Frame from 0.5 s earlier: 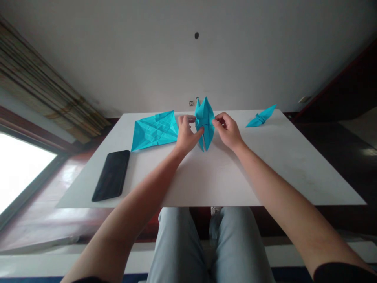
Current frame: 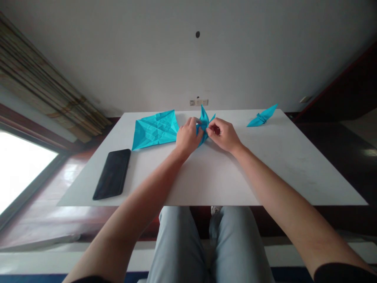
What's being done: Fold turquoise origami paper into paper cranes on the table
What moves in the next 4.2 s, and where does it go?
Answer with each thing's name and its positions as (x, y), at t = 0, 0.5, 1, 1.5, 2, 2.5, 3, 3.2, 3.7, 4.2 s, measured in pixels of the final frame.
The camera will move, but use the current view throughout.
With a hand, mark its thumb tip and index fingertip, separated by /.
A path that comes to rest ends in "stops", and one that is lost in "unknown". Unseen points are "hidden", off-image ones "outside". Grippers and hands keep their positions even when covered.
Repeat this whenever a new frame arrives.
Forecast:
turquoise origami paper: (204, 123) (206, 126) (207, 122) (209, 122) (209, 123) (206, 121) (203, 118) (198, 114) (198, 117) (202, 115)
left hand: (200, 128)/(201, 124) (198, 125)/(198, 126) (193, 119)/(192, 121) (199, 118)/(196, 117) (212, 131)/(206, 118) (197, 120)/(204, 113) (191, 114)/(192, 116) (188, 112)/(190, 116) (194, 113)/(194, 116) (194, 113)/(195, 117)
right hand: (205, 130)/(210, 133) (211, 126)/(215, 129) (215, 117)/(220, 122) (210, 123)/(217, 116) (215, 120)/(211, 115) (210, 124)/(214, 118) (221, 112)/(223, 111) (213, 118)/(219, 109) (207, 125)/(209, 117) (222, 111)/(219, 115)

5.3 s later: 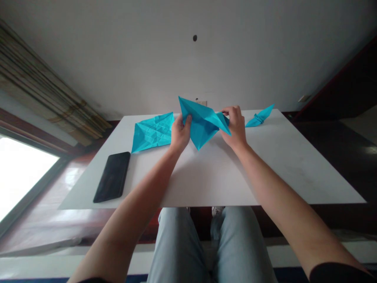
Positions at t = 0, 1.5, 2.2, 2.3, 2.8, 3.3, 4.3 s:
turquoise origami paper: (203, 122) (168, 129) (158, 128) (161, 129) stops
turquoise origami paper: (260, 118) (258, 116) (224, 117) (219, 120) (210, 121) stops
left hand: (190, 112)/(191, 118) (161, 118)/(159, 113) (194, 121)/(188, 115) (211, 126)/(204, 118) (209, 123)/(202, 122) (209, 120)/(202, 122) (207, 118)/(204, 121)
right hand: (216, 117)/(219, 113) (248, 123)/(255, 114) (226, 112)/(229, 113) (220, 116)/(223, 116) (215, 118)/(215, 121) (216, 116)/(218, 119) (213, 118)/(217, 118)

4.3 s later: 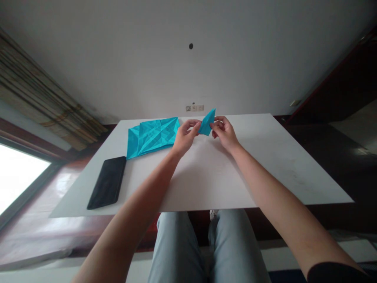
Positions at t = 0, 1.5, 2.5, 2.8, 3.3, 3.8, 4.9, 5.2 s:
turquoise origami paper: (207, 123) (206, 123) (209, 121) (208, 129) (205, 129) (205, 129) (205, 131) (196, 125)
left hand: (203, 123)/(200, 125) (207, 129)/(198, 124) (206, 125)/(205, 129) (210, 130)/(205, 132) (207, 129)/(203, 125) (207, 125)/(208, 130) (202, 121)/(203, 126) (191, 115)/(193, 121)
right hand: (209, 122)/(213, 122) (205, 127)/(211, 123) (216, 117)/(209, 125) (206, 128)/(210, 122) (208, 125)/(211, 126) (204, 128)/(213, 118) (209, 126)/(209, 132) (200, 135)/(201, 127)

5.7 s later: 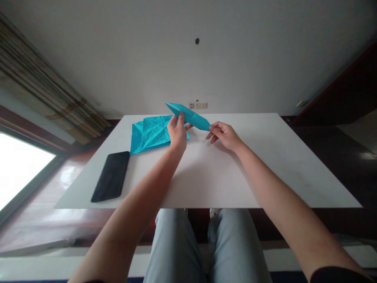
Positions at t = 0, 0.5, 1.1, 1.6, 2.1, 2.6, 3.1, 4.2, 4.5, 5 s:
turquoise origami paper: (189, 116) (189, 118) (211, 129) (211, 128) (211, 126) (211, 128) (210, 127) (210, 124) stops
left hand: (184, 107)/(185, 116) (183, 107)/(182, 114) (213, 122)/(206, 125) (213, 125)/(205, 123) (213, 130)/(203, 119) (209, 131)/(207, 127) (206, 124)/(205, 128) (210, 123)/(201, 122) (209, 121)/(201, 121) (206, 120)/(200, 120)
right hand: (209, 127)/(210, 131) (214, 120)/(214, 128) (211, 125)/(216, 129) (211, 124)/(217, 125) (213, 122)/(220, 115) (213, 121)/(212, 120) (210, 126)/(215, 120) (216, 126)/(218, 114) (214, 127)/(216, 123) (211, 126)/(214, 126)

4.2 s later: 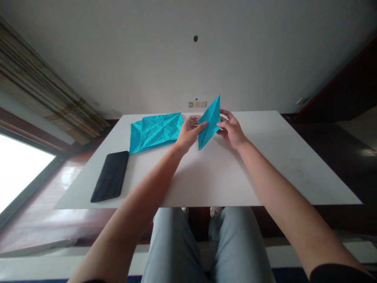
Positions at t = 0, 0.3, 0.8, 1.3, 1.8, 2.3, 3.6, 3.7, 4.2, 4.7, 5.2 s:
left hand: (209, 121)/(201, 120) (208, 119)/(200, 120) (205, 118)/(199, 118) (204, 116)/(197, 117) (203, 116)/(198, 117) (201, 115)/(200, 108) (205, 116)/(199, 120) (207, 118)/(203, 120) (204, 120)/(200, 123) (210, 123)/(198, 118) (207, 117)/(204, 122)
right hand: (216, 124)/(217, 112) (213, 125)/(216, 121) (211, 124)/(213, 124) (210, 123)/(213, 125) (210, 122)/(214, 126) (215, 117)/(220, 112) (212, 119)/(217, 117) (213, 119)/(217, 119) (213, 119)/(216, 123) (207, 126)/(214, 117) (212, 120)/(216, 119)

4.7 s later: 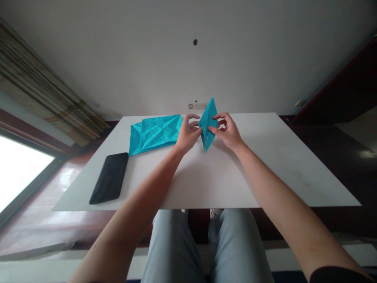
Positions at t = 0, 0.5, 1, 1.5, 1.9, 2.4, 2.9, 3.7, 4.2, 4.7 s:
turquoise origami paper: (208, 124) (211, 121) (210, 122) (208, 121) (208, 123) (210, 127) (208, 122) (208, 122) (202, 125) (197, 118)
left hand: (209, 125)/(198, 120) (206, 119)/(203, 124) (205, 124)/(200, 126) (209, 120)/(200, 125) (209, 122)/(201, 123) (206, 120)/(201, 117) (197, 117)/(196, 115) (200, 113)/(197, 115) (195, 110)/(194, 117) (187, 103)/(187, 114)
right hand: (206, 128)/(213, 119) (211, 122)/(215, 121) (212, 121)/(214, 121) (205, 132)/(210, 116) (206, 131)/(208, 119) (205, 132)/(215, 112) (210, 123)/(213, 127) (210, 124)/(211, 125) (205, 132)/(208, 133) (210, 125)/(214, 124)

